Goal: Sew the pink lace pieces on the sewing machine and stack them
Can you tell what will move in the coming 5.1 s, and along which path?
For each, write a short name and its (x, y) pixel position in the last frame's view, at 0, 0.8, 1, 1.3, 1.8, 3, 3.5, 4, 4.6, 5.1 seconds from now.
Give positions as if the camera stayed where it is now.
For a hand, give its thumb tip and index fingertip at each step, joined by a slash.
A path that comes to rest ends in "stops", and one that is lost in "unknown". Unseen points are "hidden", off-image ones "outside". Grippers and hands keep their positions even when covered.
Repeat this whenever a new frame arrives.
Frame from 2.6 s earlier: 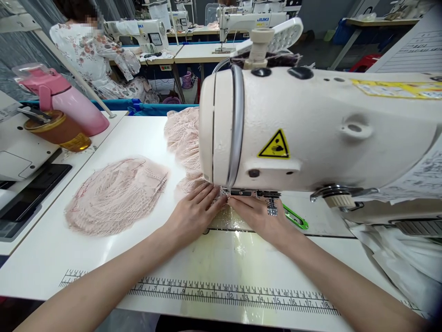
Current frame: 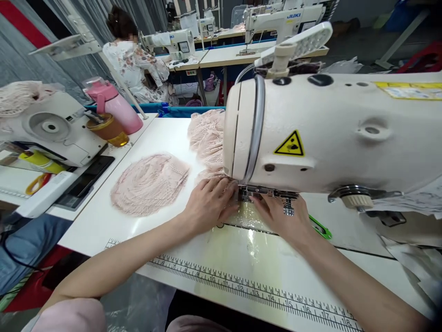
pink lace piece: (216, 183) (226, 177) (226, 177) (226, 177) (226, 177) hidden hidden hidden hidden hidden
pink lace piece: (151, 184) (149, 183) (136, 174) (93, 147) (236, 248) (230, 226) (232, 225) (234, 212) (236, 208) (230, 206)
left hand: (237, 201)/(233, 188) (172, 180)/(172, 185) unknown
right hand: (257, 199)/(259, 194) (254, 195)/(262, 196) (256, 193)/(262, 192) (257, 194)/(255, 190) (266, 193)/(262, 198) unknown

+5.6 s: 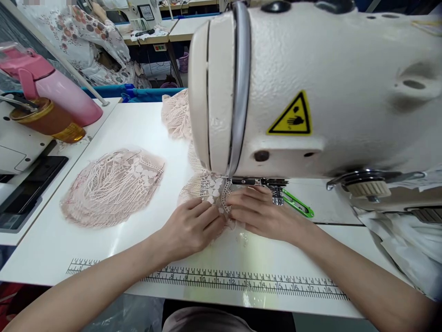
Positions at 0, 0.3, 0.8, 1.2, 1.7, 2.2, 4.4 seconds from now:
pink lace piece: (207, 201) (208, 199) (208, 198) (210, 195) (209, 192) (205, 190) (206, 188)
left hand: (223, 218)/(217, 226) (220, 217)/(223, 213) (213, 217)/(222, 211) (220, 218)/(231, 205) (218, 210)/(229, 200) (206, 209)/(218, 204) (207, 204)/(225, 193)

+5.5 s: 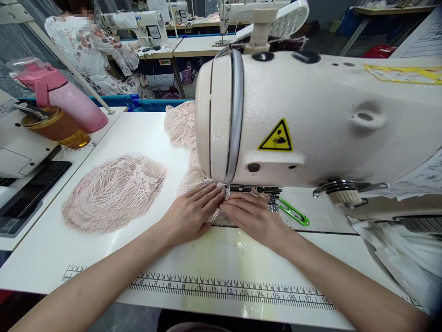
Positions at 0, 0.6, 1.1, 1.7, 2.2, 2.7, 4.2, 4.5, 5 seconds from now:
pink lace piece: (205, 192) (203, 190) (205, 190) (206, 189) (208, 188) (204, 187) (203, 181) stops
left hand: (211, 214)/(226, 196) (209, 212)/(222, 194) (217, 214)/(223, 194) (217, 215)/(227, 195) (217, 212)/(229, 195) (210, 209)/(222, 195) (218, 208)/(223, 193) stops
right hand: (231, 208)/(222, 209) (230, 209)/(222, 212) (237, 205)/(227, 207) (245, 203)/(229, 200) (240, 203)/(230, 194) (240, 203)/(225, 202) (237, 204)/(228, 206) (241, 203)/(229, 201) unknown

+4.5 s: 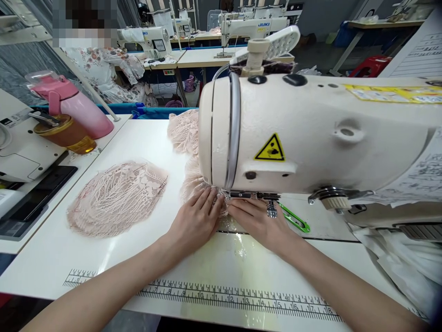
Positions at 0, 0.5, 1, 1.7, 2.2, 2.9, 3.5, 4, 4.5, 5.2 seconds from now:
pink lace piece: (204, 187) (205, 187) (205, 188) (204, 186) (204, 185) (202, 184) (203, 182) (201, 181) (202, 177) (202, 181)
pink lace piece: (117, 198) (117, 198) (117, 198) (117, 198) (117, 198) (117, 198) (117, 198) (117, 198) (117, 198) (170, 228)
left hand: (221, 213)/(223, 198) (221, 214)/(226, 197) (221, 214)/(229, 201) (216, 212)/(224, 201) (218, 211)/(223, 199) (219, 212)/(224, 200) (217, 212)/(224, 198) (218, 211)/(222, 195) (204, 165)/(212, 156) unknown

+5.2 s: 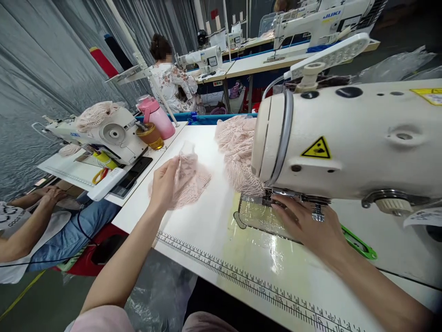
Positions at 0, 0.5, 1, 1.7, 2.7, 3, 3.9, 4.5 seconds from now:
pink lace piece: (214, 212) (249, 242) (243, 230) (241, 220) (242, 213) (244, 204) stops
right hand: (280, 209)/(273, 196) (293, 213)/(269, 204) unknown

